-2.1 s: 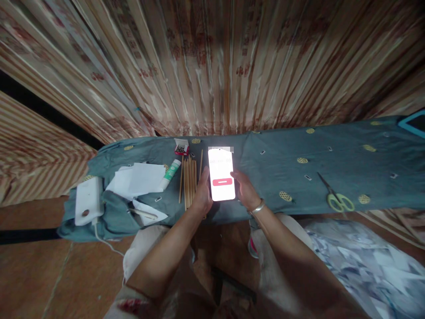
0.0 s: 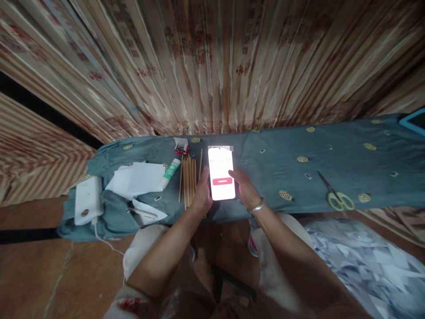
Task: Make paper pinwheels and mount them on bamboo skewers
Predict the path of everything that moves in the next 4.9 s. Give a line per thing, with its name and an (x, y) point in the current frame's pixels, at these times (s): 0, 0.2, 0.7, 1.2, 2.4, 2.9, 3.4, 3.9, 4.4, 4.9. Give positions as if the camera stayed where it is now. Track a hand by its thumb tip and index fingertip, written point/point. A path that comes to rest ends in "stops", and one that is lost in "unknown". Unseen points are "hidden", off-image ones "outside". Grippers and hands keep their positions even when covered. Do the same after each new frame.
right hand: (229, 169)/(220, 172) (227, 170)/(220, 171) (227, 170)/(220, 169) (228, 171)/(220, 171) (228, 171)/(220, 169) (225, 172)/(220, 169) (228, 173)/(221, 171) (232, 170)/(232, 172) (233, 170)/(232, 172) (230, 175)/(232, 165)

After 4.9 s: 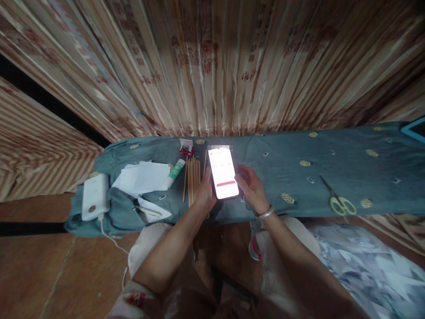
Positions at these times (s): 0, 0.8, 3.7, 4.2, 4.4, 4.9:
left hand: (209, 167)/(222, 163) (210, 167)/(223, 163) (228, 181)/(236, 183) (268, 288)/(263, 281) unknown
right hand: (235, 176)/(236, 166) (218, 193)/(242, 174) unknown

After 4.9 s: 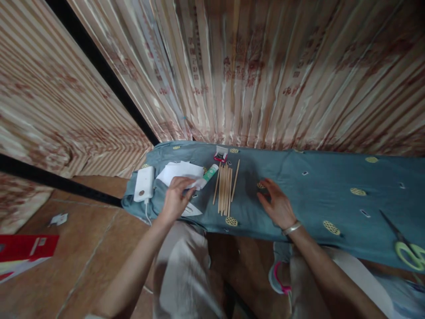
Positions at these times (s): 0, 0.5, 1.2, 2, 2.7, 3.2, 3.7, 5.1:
white paper square: hidden hidden (177, 172) (268, 201) (269, 201) (265, 199) stops
left hand: (197, 189)/(198, 186) (193, 188)/(195, 187) (178, 180)/(182, 178) (258, 190)/(258, 190) (261, 198)/(263, 192) (256, 205)/(261, 196) (265, 222)/(271, 211) (267, 228)/(269, 208)
right hand: (259, 193)/(258, 183) (261, 191)/(260, 181) (259, 191)/(257, 180) (303, 193)/(296, 182) (279, 214)/(276, 214) (270, 197)/(269, 199) (269, 197)/(269, 198) (269, 198)/(272, 194)

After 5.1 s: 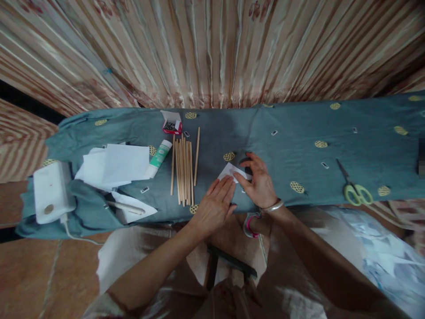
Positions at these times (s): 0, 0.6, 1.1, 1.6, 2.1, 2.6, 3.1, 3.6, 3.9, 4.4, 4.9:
white paper square: (232, 173) (233, 174) (232, 176) (234, 175) (238, 175) (233, 186) (231, 189) (231, 186) stops
left hand: (236, 206)/(236, 185) (234, 209)/(234, 186) (220, 216)/(223, 193) (226, 201)/(226, 176) (237, 189)/(245, 182) (224, 197)/(229, 194) (226, 199)/(226, 199) (232, 207)/(236, 192) (239, 219)/(240, 198) stops
right hand: (235, 173)/(239, 167) (242, 178)/(244, 167) (253, 176)/(249, 169) (243, 179)/(245, 178) (247, 189)/(240, 187) (247, 193)/(235, 190) (242, 190)/(241, 192) (239, 185)/(240, 188) (237, 184)/(240, 188) stops

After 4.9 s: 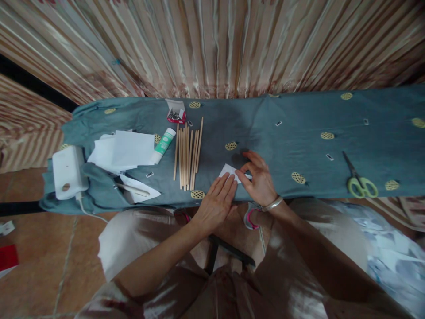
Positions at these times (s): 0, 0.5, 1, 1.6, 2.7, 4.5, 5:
white paper square: (230, 174) (231, 174) (232, 177) (231, 178) (236, 161) (211, 141) (201, 128)
green-handled scissors: (357, 179) (357, 179) (357, 179) (357, 179) (357, 179) (334, 166) (238, 171)
left hand: (236, 206)/(238, 183) (235, 205)/(237, 183) (218, 209)/(223, 190) (211, 211)/(220, 194) (222, 158)/(226, 156) (207, 140)/(204, 138) (196, 127)/(195, 128)
right hand: (236, 170)/(239, 175) (237, 178)/(243, 171) (255, 176)/(255, 174) (246, 181)/(248, 177) (264, 170)/(263, 172) (335, 170)/(335, 173) (239, 171)/(224, 167)

